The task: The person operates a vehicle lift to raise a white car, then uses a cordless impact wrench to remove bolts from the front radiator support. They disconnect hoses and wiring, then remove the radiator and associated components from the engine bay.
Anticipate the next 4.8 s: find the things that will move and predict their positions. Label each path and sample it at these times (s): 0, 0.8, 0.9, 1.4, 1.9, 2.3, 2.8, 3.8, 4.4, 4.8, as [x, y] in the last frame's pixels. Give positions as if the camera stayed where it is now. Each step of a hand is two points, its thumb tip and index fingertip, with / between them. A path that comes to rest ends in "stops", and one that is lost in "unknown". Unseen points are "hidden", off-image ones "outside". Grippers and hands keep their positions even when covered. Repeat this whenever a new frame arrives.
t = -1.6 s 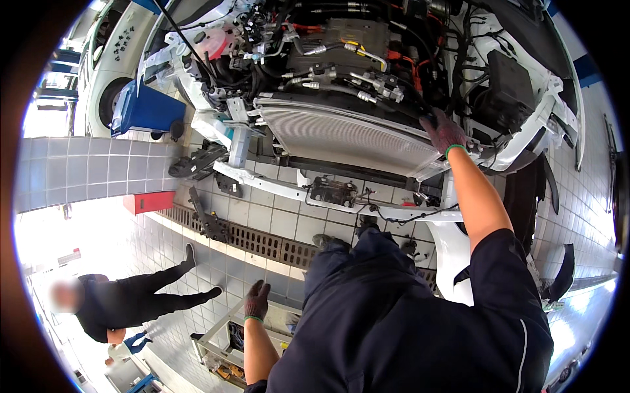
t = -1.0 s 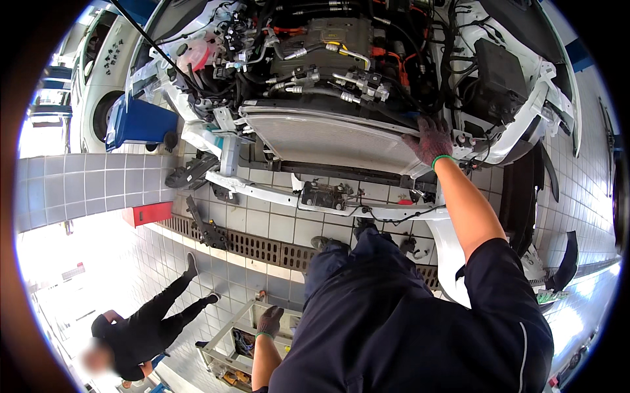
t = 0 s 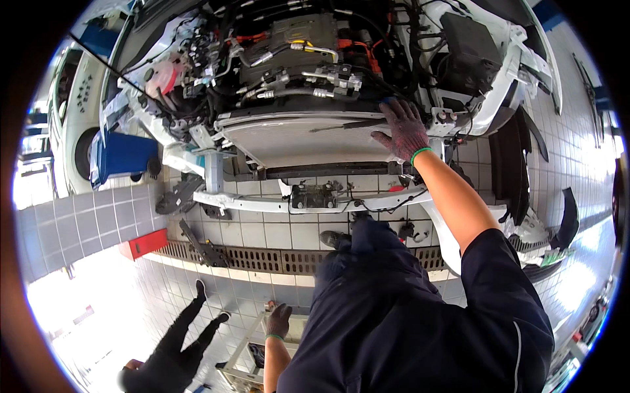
left hand: [289, 309]/[286, 305] [289, 290]/[286, 291] [292, 291]/[287, 290] [301, 291]/[298, 293] [318, 292]/[314, 294] [325, 310]/[322, 309] [297, 329]/[298, 328] [275, 315]/[277, 315] [262, 318]/[261, 316] [258, 314]/[258, 313]
right hand: [376, 133]/[385, 104] [367, 131]/[373, 108] [368, 127]/[374, 105] [371, 128]/[372, 107] [375, 125]/[374, 107] [378, 118]/[378, 102] [342, 161]/[346, 134] [269, 130]/[271, 86] [269, 133]/[275, 101] [265, 135]/[270, 101]

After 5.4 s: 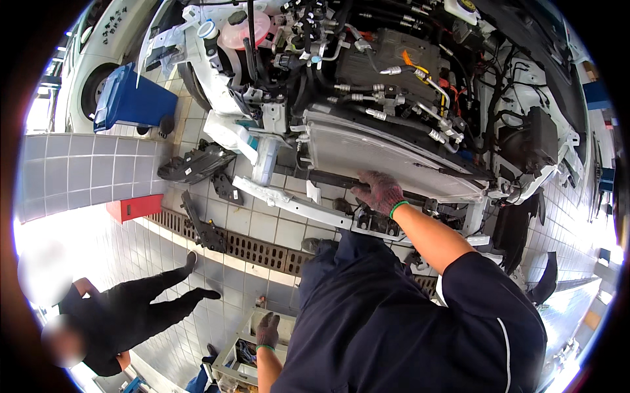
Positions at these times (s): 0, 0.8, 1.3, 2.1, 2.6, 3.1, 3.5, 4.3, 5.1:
yellow cordless drill with socket extension: [250, 392] [250, 392] [250, 392] [252, 392] outside outside outside [340, 381] [520, 314]
left hand: [277, 315]/[273, 312] [302, 338]/[299, 335] [302, 392]/[305, 389] outside outside outside outside [236, 346]/[239, 344] [413, 244]/[407, 237]
right hand: [355, 189]/[359, 173] [333, 221]/[335, 212] [272, 310]/[269, 294] [271, 317]/[269, 302] [281, 352]/[277, 335] [259, 387]/[249, 372] outside outside/[319, 388] [493, 315]/[504, 283]

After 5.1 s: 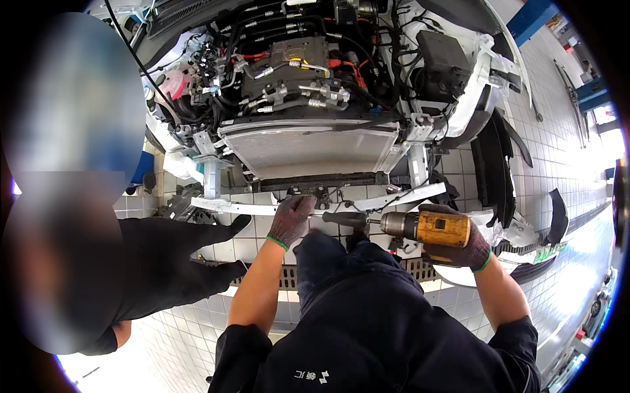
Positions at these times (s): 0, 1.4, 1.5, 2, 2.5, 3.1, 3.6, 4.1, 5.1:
yellow cordless drill with socket extension: [439, 229] [373, 33] [368, 33] [317, 27] [321, 19] [330, 23] [337, 21] [339, 18] [350, 17]
left hand: [314, 206]/[310, 202] [344, 109]/[329, 103] [343, 107]/[329, 101] [339, 100]/[325, 86] [337, 103]/[326, 91] [331, 104]/[322, 96] [327, 104]/[320, 94] [333, 104]/[331, 103] [341, 107]/[332, 107]
right hand: [427, 252]/[423, 210] [381, 57]/[381, 51] [378, 55]/[378, 49] [327, 44]/[327, 43] [332, 38]/[338, 39] [348, 45]/[353, 46] [356, 41]/[363, 41] [362, 39]/[367, 38] [367, 40]/[374, 43]

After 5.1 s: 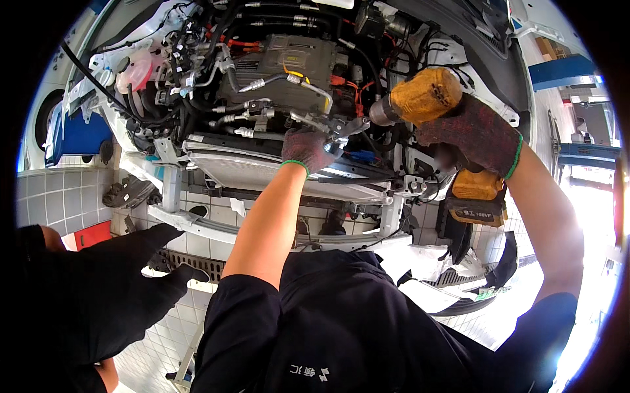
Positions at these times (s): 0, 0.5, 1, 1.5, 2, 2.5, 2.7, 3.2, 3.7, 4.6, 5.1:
yellow cordless drill with socket extension: [423, 96] [417, 122] [407, 103] [414, 101] [413, 101] [406, 92] [416, 95] [408, 75] [317, 67] [248, 47] [253, 41]
left hand: [339, 151]/[327, 143] [338, 154]/[324, 143] [337, 146]/[324, 139] [333, 147]/[323, 137] [330, 148]/[321, 143] [331, 148]/[324, 145] [330, 145]/[324, 143] [251, 136]/[249, 138] [229, 146]/[230, 137] [263, 126]/[257, 128] [262, 128]/[255, 131]
right hand: [425, 135]/[426, 129] [416, 155]/[406, 121] [418, 136]/[403, 105] [421, 135]/[416, 106] [407, 134]/[393, 103] [385, 118]/[370, 89] [407, 123]/[394, 94] [409, 121]/[400, 95] [315, 100]/[320, 84] [254, 85]/[264, 80] [244, 72]/[255, 71]

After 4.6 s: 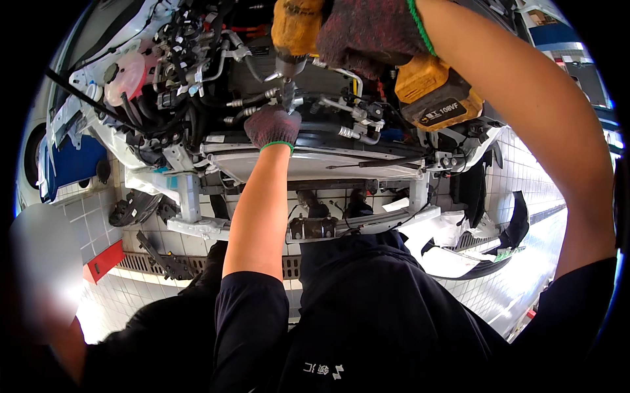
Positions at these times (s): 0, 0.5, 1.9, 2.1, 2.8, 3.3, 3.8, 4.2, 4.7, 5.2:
yellow cordless drill with socket extension: [298, 27] [309, 19] [339, 14] [393, 22] [465, 234] [389, 324] [310, 382] outside outside outside
small metal bolts: hidden hidden hidden hidden [286, 306] hidden hidden hidden outside outside
left hand: [290, 114]/[282, 116] [290, 116]/[281, 120] [290, 114]/[278, 118] [284, 114]/[273, 113] [260, 288]/[264, 281] [302, 360]/[296, 360] outside outside outside outside
right hand: [315, 72]/[319, 66] [302, 57]/[311, 56] [358, 56]/[366, 58] [410, 76]/[383, 54] [457, 251]/[448, 222] [399, 322]/[372, 312] [326, 379]/[301, 373] outside outside outside

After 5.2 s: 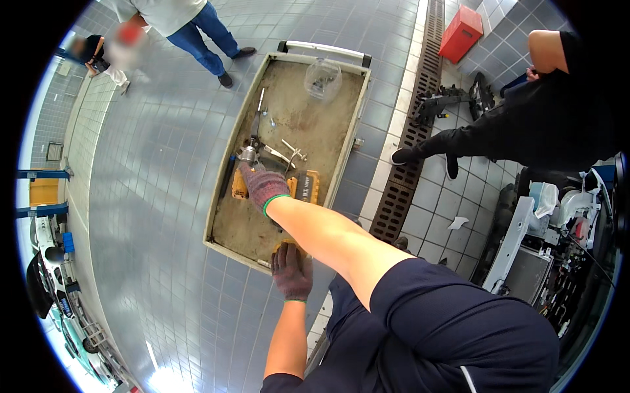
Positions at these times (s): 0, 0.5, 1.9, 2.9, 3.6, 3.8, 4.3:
yellow cordless drill with socket extension: [244, 181] [267, 187] [267, 187] hidden hidden hidden hidden
left hand: [310, 256]/[293, 242] [295, 238]/[276, 225] [309, 76]/[307, 73] [470, 278]/[469, 269] [535, 296]/[539, 291] [535, 303]/[539, 298] [531, 312]/[533, 313]
right hand: [259, 184]/[249, 163] [428, 220]/[427, 203] [453, 275]/[460, 265] [413, 369]/[409, 370] [501, 352]/[503, 355] [513, 342]/[516, 344] [513, 332]/[514, 334]

